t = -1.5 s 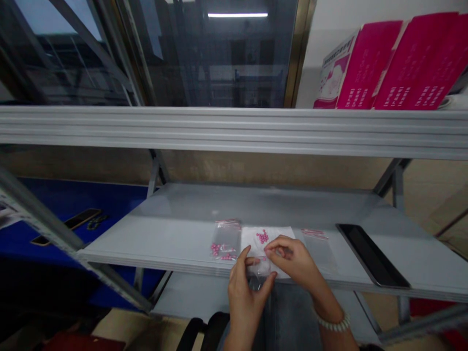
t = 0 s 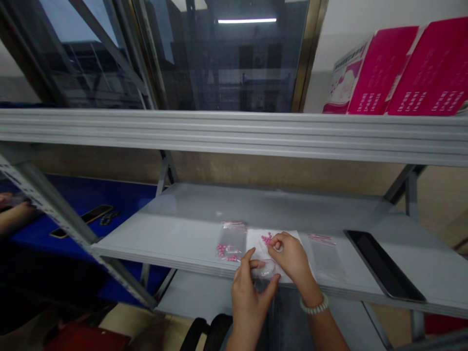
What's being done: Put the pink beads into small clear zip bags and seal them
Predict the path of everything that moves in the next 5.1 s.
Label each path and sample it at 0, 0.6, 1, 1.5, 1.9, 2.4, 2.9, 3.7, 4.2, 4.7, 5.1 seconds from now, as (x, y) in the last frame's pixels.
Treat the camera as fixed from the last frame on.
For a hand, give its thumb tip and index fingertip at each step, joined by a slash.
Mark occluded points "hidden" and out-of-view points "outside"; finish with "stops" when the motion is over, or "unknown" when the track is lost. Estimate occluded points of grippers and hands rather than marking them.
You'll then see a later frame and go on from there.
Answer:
small clear zip bag: (263, 276) (265, 277) (265, 276) (266, 278) (276, 285) (277, 296) (268, 293) (234, 242) stops
small clear zip bag: (327, 256) (327, 256) (327, 256) (327, 256) (327, 256) (327, 256) (327, 256) (327, 256) (327, 256) (327, 259) (291, 286)
left hand: (269, 275)/(254, 252) (270, 275)/(255, 252) (270, 275)/(255, 252) (274, 277)/(256, 250) (267, 272)/(271, 285) (271, 280)/(277, 295) (256, 278)/(260, 288) (226, 214)/(224, 220) (316, 273)/(322, 262) (303, 265)/(313, 270) (271, 276)/(271, 274)
right hand: (273, 246)/(270, 250) (276, 243)/(271, 242) (275, 244)/(271, 248) (274, 277)/(271, 279) (280, 272)/(285, 274) (274, 283)/(277, 289) (268, 277)/(269, 282) (256, 215)/(251, 215) (352, 280)/(337, 270) (347, 289)/(328, 290) (315, 270)/(304, 285)

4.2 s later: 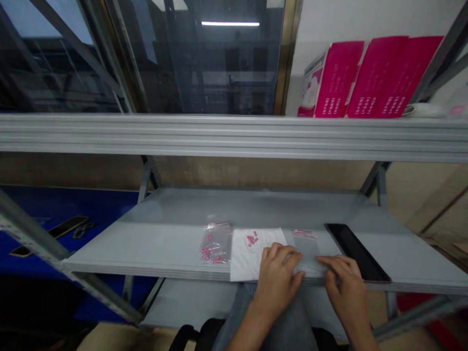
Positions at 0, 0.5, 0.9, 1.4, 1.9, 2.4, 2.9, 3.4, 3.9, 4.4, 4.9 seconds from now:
small clear zip bag: (309, 249) (305, 253) (272, 282) (255, 281) (264, 291) (256, 295) (253, 297) (253, 289) (249, 282) stops
left hand: (296, 268)/(302, 256) (283, 261)/(292, 264) (252, 275)/(253, 273) (236, 267)/(234, 256) (270, 287)/(260, 303) (246, 288)/(247, 306) (259, 315)/(259, 271) (258, 291)/(253, 274) (255, 279)/(248, 264) stops
right hand: (329, 270)/(316, 262) (323, 279)/(308, 282) (293, 265)/(285, 280) (273, 283)/(274, 294) (261, 296)/(265, 302) (259, 283)/(270, 300) (264, 289)/(273, 298) (263, 253)/(264, 268) (262, 241)/(255, 241) (263, 238)/(257, 237) (259, 239)/(256, 241)

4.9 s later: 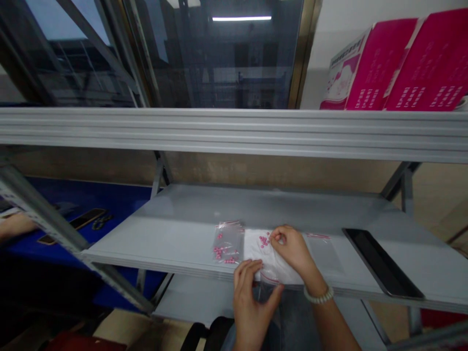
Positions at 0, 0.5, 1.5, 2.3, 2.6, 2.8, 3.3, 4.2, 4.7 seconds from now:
small clear zip bag: (267, 286) (266, 287) (266, 289) (268, 287) (266, 286) (268, 287) (267, 283) (273, 304) (263, 306)
left hand: (272, 284)/(264, 266) (272, 283)/(264, 267) (273, 285)/(266, 269) (272, 285)/(265, 269) (273, 285)/(266, 269) (273, 285)/(266, 269) (274, 283)/(266, 265) (261, 283)/(265, 297) (250, 287)/(254, 298)
right hand: (273, 239)/(269, 242) (273, 234)/(262, 232) (272, 233)/(264, 234) (276, 243)/(266, 240) (274, 240)/(268, 241) (272, 242)/(271, 248) (277, 280)/(275, 285) (280, 298)/(277, 293) (268, 293)/(265, 299)

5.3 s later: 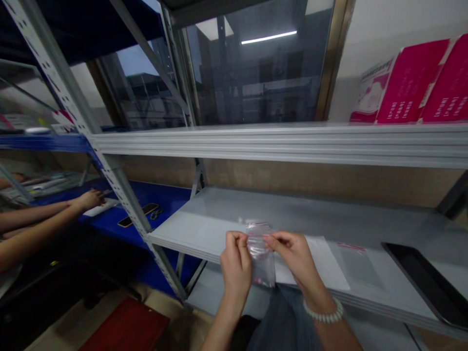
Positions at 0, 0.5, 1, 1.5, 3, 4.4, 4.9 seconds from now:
small clear zip bag: (261, 258) (258, 239) stops
small clear zip bag: (358, 266) (358, 266) (358, 266) (364, 264) (305, 293) (298, 292) (299, 291)
left hand: (241, 236)/(246, 240) (252, 219)/(248, 218) (299, 242)/(303, 238) (346, 262)/(358, 267) (314, 279)/(300, 295) (303, 305)/(302, 265) (310, 297)/(301, 274)
right hand: (263, 236)/(262, 243) (263, 214)/(265, 216) (374, 275)/(359, 263) (394, 290)/(383, 291) (298, 283)/(302, 293) (309, 289)/(323, 299) (305, 267)/(314, 287)

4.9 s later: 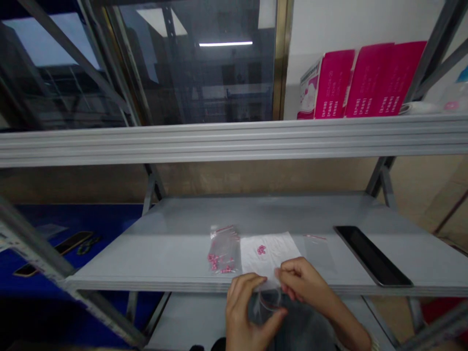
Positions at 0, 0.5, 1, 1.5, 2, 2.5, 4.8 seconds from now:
small clear zip bag: (268, 301) (266, 294) (265, 294) (265, 293) (265, 294) (263, 292) (238, 285)
left hand: (278, 305)/(267, 282) (279, 290)/(260, 273) (272, 286)/(259, 272) (271, 286)/(260, 273) (271, 285)/(260, 273) (272, 281)/(260, 273) (220, 265)/(223, 276)
right hand: (272, 272)/(282, 292) (268, 248)/(262, 250) (267, 252)/(265, 254) (268, 252)/(261, 254) (267, 254)/(263, 257) (264, 252)/(262, 255) (236, 266)/(239, 274)

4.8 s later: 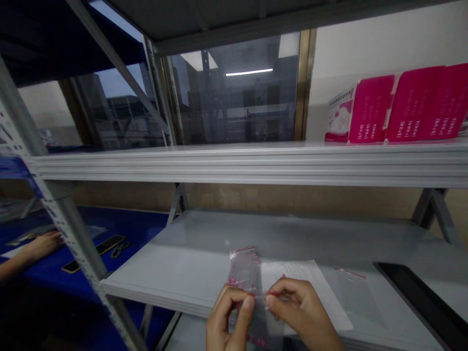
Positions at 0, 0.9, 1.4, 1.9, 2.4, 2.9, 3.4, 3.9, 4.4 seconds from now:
small clear zip bag: (263, 320) (245, 274) stops
small clear zip bag: (360, 295) (360, 295) (359, 293) (376, 302) (341, 349) outside outside outside outside
left hand: (246, 292)/(248, 306) (230, 249)/(228, 248) (362, 317)/(365, 323) (358, 316)/(376, 323) (303, 341)/(323, 349) outside outside outside outside/(297, 332)
right hand: (263, 297)/(265, 306) (342, 269)/(332, 267) (364, 288)/(352, 280) (388, 295)/(377, 297) (368, 333)/(349, 348) outside outside outside outside

